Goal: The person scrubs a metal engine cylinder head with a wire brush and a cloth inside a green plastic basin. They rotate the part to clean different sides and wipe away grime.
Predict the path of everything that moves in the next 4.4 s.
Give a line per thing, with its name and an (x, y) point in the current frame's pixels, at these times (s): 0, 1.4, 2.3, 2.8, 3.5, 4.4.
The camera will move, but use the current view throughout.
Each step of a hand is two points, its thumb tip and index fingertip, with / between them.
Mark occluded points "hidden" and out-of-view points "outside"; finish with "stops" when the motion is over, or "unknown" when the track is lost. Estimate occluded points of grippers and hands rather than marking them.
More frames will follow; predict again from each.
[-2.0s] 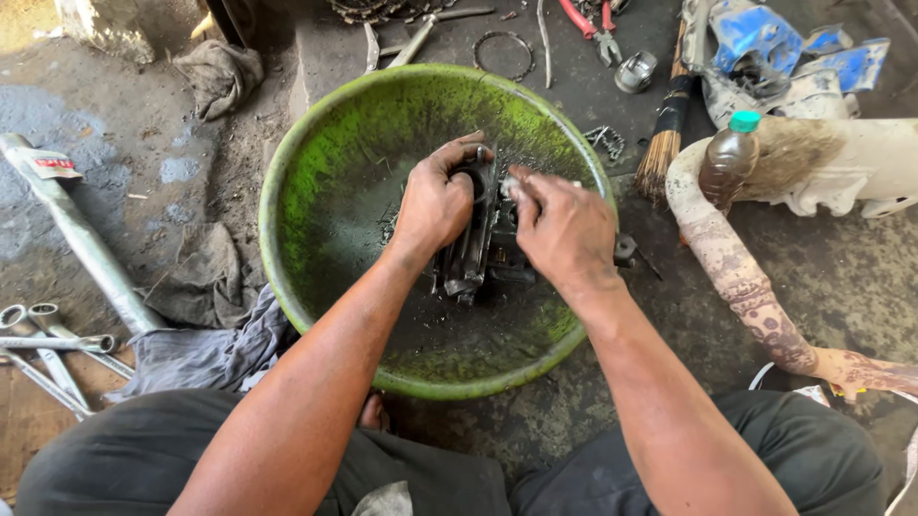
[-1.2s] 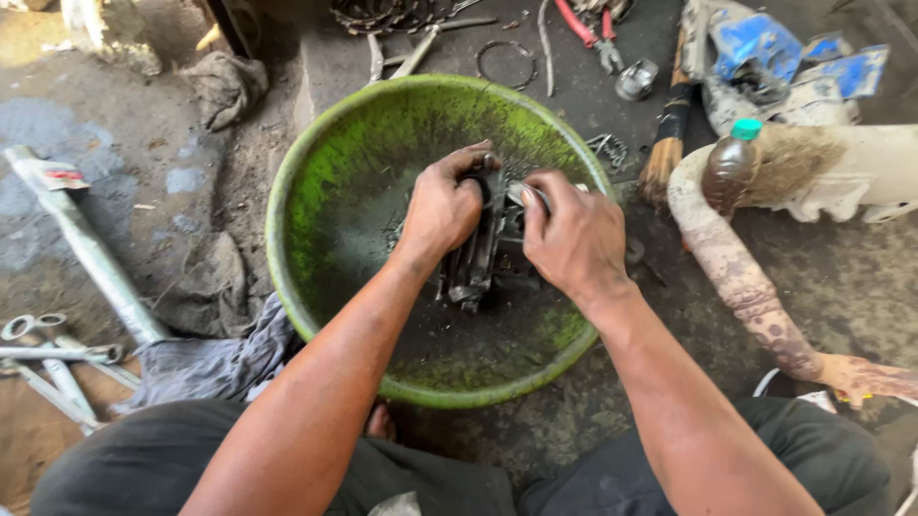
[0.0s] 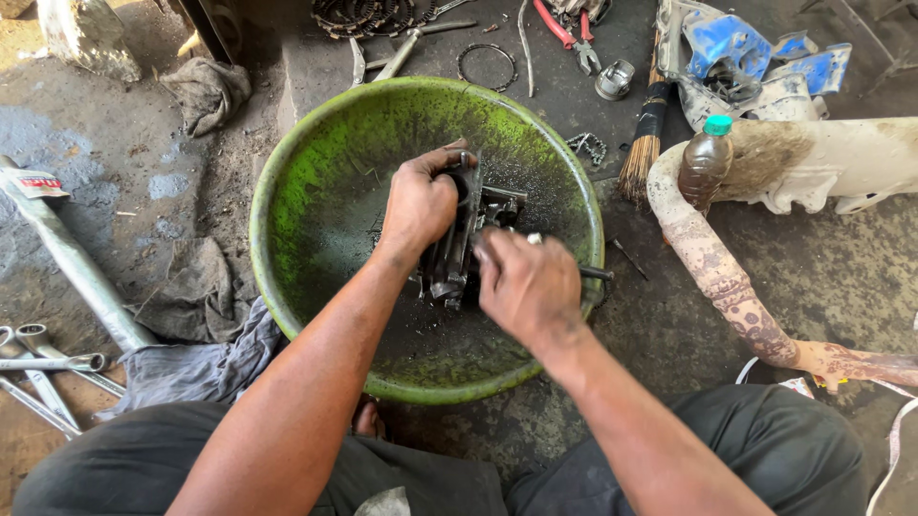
flat steel scraper blade: (538, 265) (551, 245) (531, 270) (549, 249) (527, 299) (540, 254)
right hand: (491, 246)/(493, 250) (488, 212)/(494, 219) (473, 239)/(483, 256) (492, 221)/(502, 221) (483, 266)/(491, 267) (481, 211)/(490, 220)

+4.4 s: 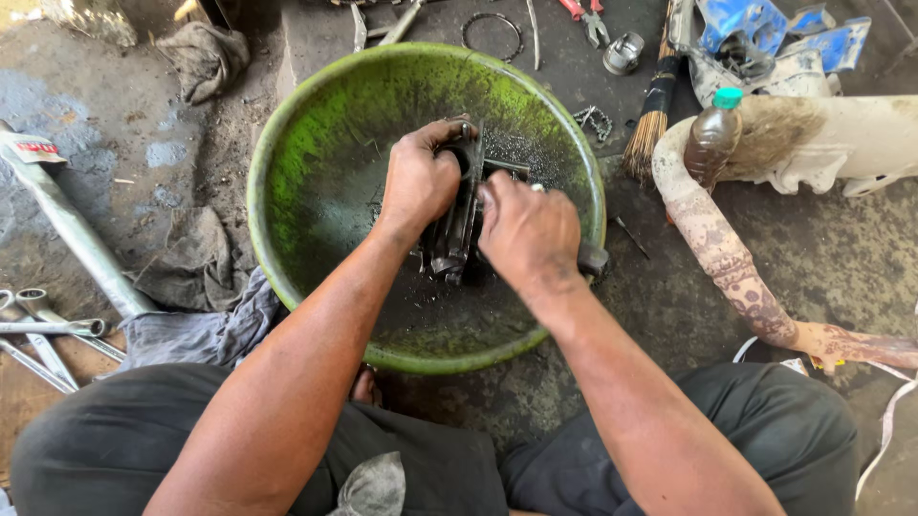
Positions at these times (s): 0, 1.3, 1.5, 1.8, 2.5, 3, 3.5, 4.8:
flat steel scraper blade: (545, 229) (548, 251) (533, 284) (552, 237) (507, 248) (598, 159) (605, 109) (549, 140)
left hand: (442, 157)/(467, 133) (445, 158)/(472, 127) (442, 159)/(473, 131) (450, 161)/(476, 137) (449, 165)/(481, 140) (452, 170)/(483, 146) (450, 171)/(484, 149) (460, 185)/(504, 158)
right hand: (487, 184)/(496, 194) (493, 237)/(504, 248) (477, 249)/(487, 254) (553, 191)/(566, 154) (496, 268)/(488, 200) (604, 144)/(614, 146) (723, 31)/(646, 54) (628, 64)/(567, 85)

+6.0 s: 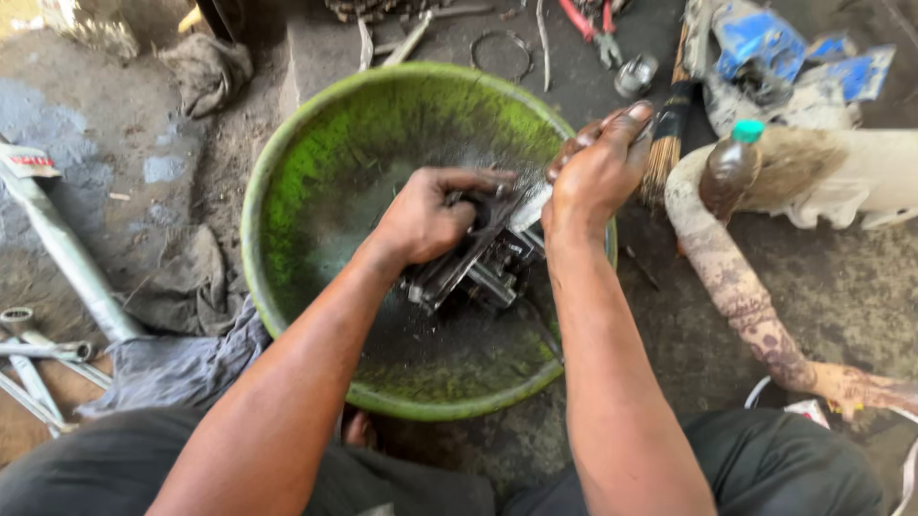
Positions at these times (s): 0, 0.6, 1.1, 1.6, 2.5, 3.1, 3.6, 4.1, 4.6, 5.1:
dark metal engine cylinder head: (475, 252) (464, 256) (467, 252) (469, 250) (475, 247) (475, 243) (468, 250) (469, 241) (465, 236) (458, 251)
flat steel scraper blade: (578, 173) (517, 211) (559, 213) (553, 199) (619, 174) (623, 173) (560, 193) (645, 169) (650, 153) (568, 150)
left hand: (461, 215)/(509, 186) (458, 216)/(503, 185) (459, 215)/(501, 184) (466, 213)/(501, 190) (463, 213)/(501, 186) (463, 209)/(503, 185) (457, 210)/(500, 175) (450, 200)/(488, 172) (433, 193)/(469, 164) (446, 204)/(482, 172)
right hand: (654, 104)/(606, 120) (603, 126)/(559, 149) (637, 152)/(583, 169) (621, 135)/(575, 149) (711, 124)/(651, 140) (707, 114)/(639, 133) (617, 144)/(574, 160) (713, 128)/(652, 133) (736, 109)/(672, 125) (610, 107)/(560, 124)

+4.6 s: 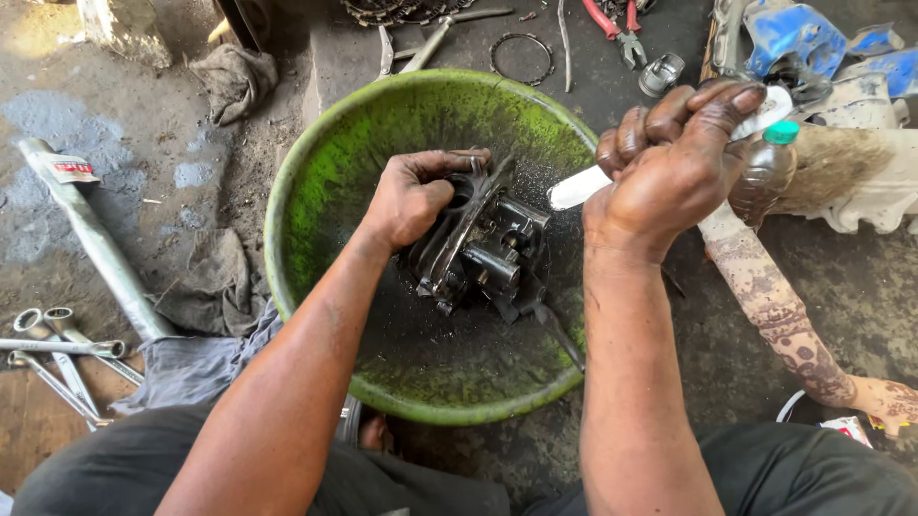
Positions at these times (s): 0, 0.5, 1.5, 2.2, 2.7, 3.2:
flat steel scraper blade: (663, 152) (576, 149) (562, 189) (594, 191) (610, 176) (600, 174)
left hand: (442, 195)/(478, 165) (455, 205)/(491, 173) stops
right hand: (755, 104)/(686, 122) (619, 104)/(568, 123) (671, 141)/(589, 163) (749, 159)/(644, 151) (745, 136)/(680, 106) (671, 121)/(636, 102)

